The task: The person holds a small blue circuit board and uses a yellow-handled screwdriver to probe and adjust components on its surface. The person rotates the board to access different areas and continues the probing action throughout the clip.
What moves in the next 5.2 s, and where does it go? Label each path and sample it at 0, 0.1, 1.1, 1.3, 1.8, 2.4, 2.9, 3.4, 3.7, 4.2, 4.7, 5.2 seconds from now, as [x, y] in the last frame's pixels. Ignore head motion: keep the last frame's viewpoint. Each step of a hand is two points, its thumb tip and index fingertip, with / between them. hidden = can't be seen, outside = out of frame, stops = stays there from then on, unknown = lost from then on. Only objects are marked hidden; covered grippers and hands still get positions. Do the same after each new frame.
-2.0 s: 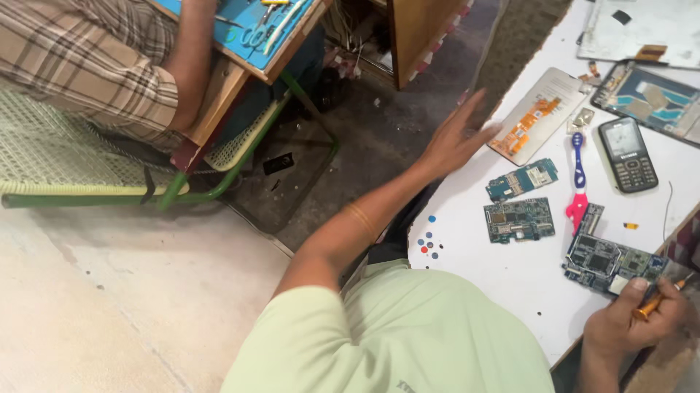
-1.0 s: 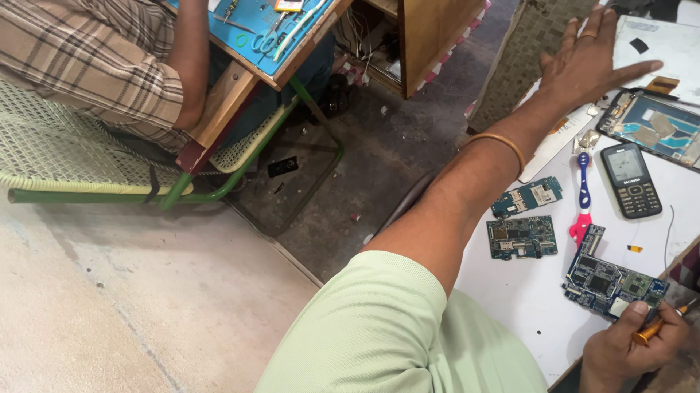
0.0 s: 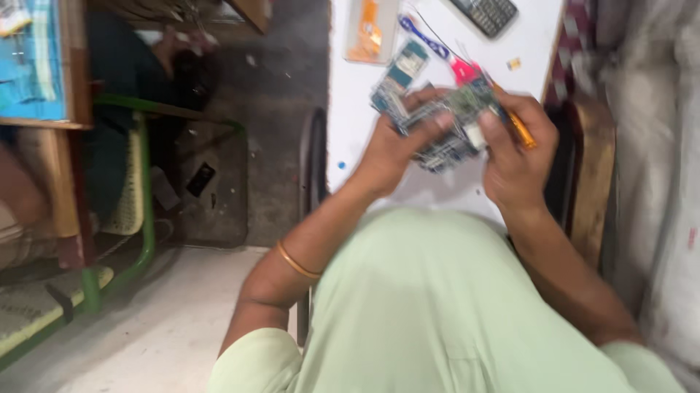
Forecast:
blue circuit board with silver card slot: [440, 122] [434, 115] [452, 113] [459, 118] [465, 133] [467, 132] [467, 133] stops
yellow-handled screwdriver: [510, 115] [503, 110] [526, 199] [530, 203] [510, 214] [514, 215] [502, 218] [521, 218] [521, 217] [522, 216] [526, 221] [514, 217]
left hand: [447, 120]/[450, 95] [426, 104]/[438, 91] [452, 118]/[456, 100] [460, 123]/[463, 108] [474, 143]/[471, 114] [481, 148]/[472, 117] [474, 140]/[475, 127] [471, 143]/[472, 138] [470, 145]/[472, 139] [470, 150]/[474, 140] [471, 152]/[472, 140] [472, 149]/[474, 130]
right hand: [491, 115]/[495, 97] [501, 109]/[482, 95] [523, 192]/[508, 175] [525, 197]/[516, 178] [501, 206]/[497, 187] [504, 204]/[499, 189] [495, 211]/[491, 196] [515, 211]/[509, 196] [514, 211]/[510, 194] [516, 209]/[511, 192] [521, 212]/[514, 197] [507, 208]/[502, 196]

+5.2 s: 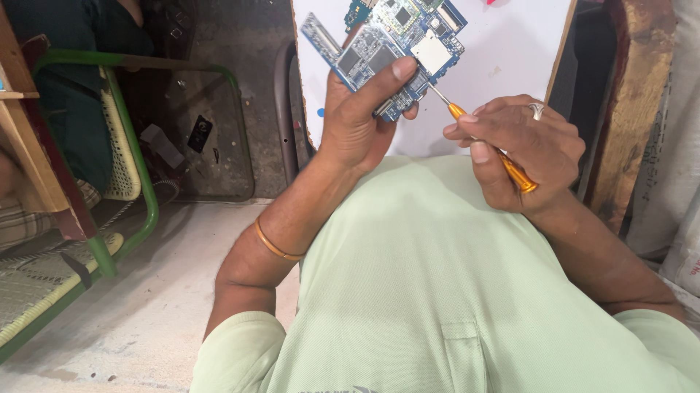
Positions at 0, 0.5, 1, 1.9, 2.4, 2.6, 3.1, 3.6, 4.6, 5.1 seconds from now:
blue circuit board with silver card slot: [394, 51] [396, 53] [396, 55] [402, 56] [421, 72] [421, 73] [428, 80] [425, 73] [431, 60] [441, 57]
yellow-handled screwdriver: [488, 143] [485, 137] [488, 135] [489, 137] [500, 103] [488, 117] [482, 119] [517, 75] [546, 48] [545, 56]
left hand: [405, 66]/[403, 33] [409, 69]/[402, 29] [394, 56]/[405, 36] [396, 48]/[402, 9] [406, 56]/[423, 29] [409, 58]/[426, 32] [421, 64]/[440, 39] [408, 52]/[440, 29] [401, 50]/[421, 19] [414, 60]/[426, 21]
right hand: [475, 133]/[463, 119] [477, 129]/[465, 115] [477, 129]/[464, 109] [476, 130]/[462, 115] [458, 116]/[476, 96] [455, 123]/[461, 113] [450, 119]/[453, 116] [486, 80]/[495, 59] [526, 38]/[532, 29] [519, 42]/[527, 28]

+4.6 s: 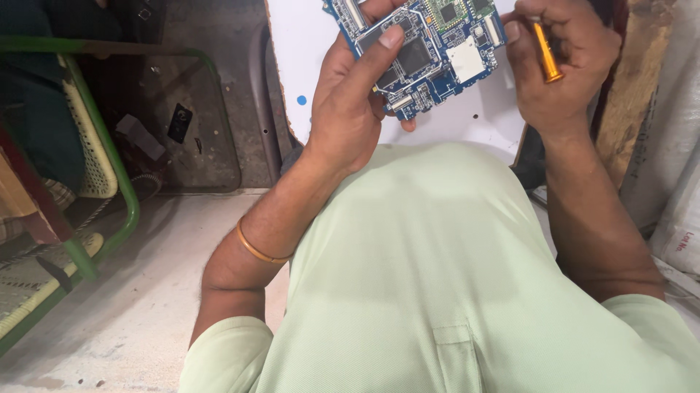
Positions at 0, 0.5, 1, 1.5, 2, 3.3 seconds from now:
blue circuit board with silver card slot: [421, 46] [431, 44] [439, 42] [450, 37] [429, 22] [420, 24]
yellow-handled screwdriver: [538, 33] [538, 40] [541, 51] [524, 63] [542, 49] [535, 102]
left hand: [389, 36]/[409, 2] [404, 46]/[414, 4] [444, 89]/[424, 11] [442, 94]/[416, 14] [430, 79]/[407, 28] [419, 72]/[400, 21]
right hand: [518, 23]/[524, 12] [511, 26]/[519, 12] [521, 44]/[516, 32] [479, 73]/[494, 36] [535, 53]/[526, 31] [538, 101]/[512, 91]

